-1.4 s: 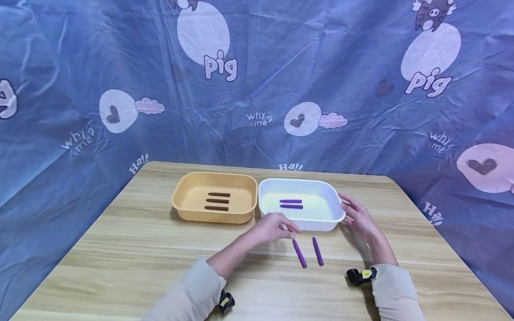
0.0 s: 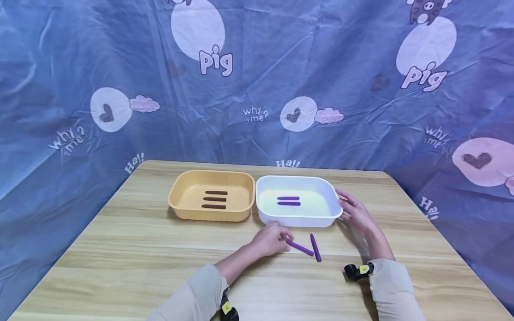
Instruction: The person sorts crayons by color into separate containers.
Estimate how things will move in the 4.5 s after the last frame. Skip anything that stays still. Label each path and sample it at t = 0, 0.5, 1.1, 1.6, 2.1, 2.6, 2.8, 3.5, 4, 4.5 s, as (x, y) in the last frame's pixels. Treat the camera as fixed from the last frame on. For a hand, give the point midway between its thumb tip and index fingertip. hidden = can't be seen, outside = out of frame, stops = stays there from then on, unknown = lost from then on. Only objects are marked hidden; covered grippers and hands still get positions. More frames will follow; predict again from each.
purple crayon: (300, 247) (299, 246) (294, 244) (297, 236) (300, 212) (296, 199) (297, 199) (292, 208) stops
left hand: (297, 247) (298, 250) (293, 248) (295, 238) (298, 216) (295, 201) (297, 200) (293, 208) stops

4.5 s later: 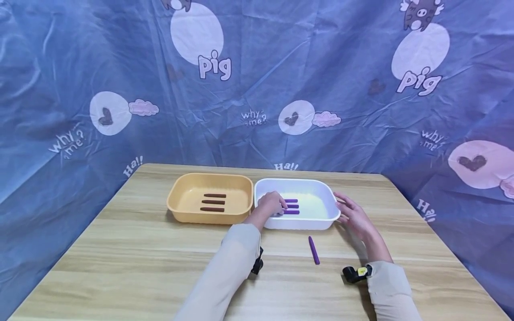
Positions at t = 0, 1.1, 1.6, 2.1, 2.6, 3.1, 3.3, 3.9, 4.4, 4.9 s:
purple crayon: (314, 251) (314, 251) (313, 250) (315, 250) (317, 250) (316, 248) (314, 248) (321, 239) (313, 209) (299, 192)
left hand: (290, 213) (316, 242) (316, 249) (315, 249) (316, 250) (315, 253) (315, 252) (318, 240) (311, 210) (299, 194)

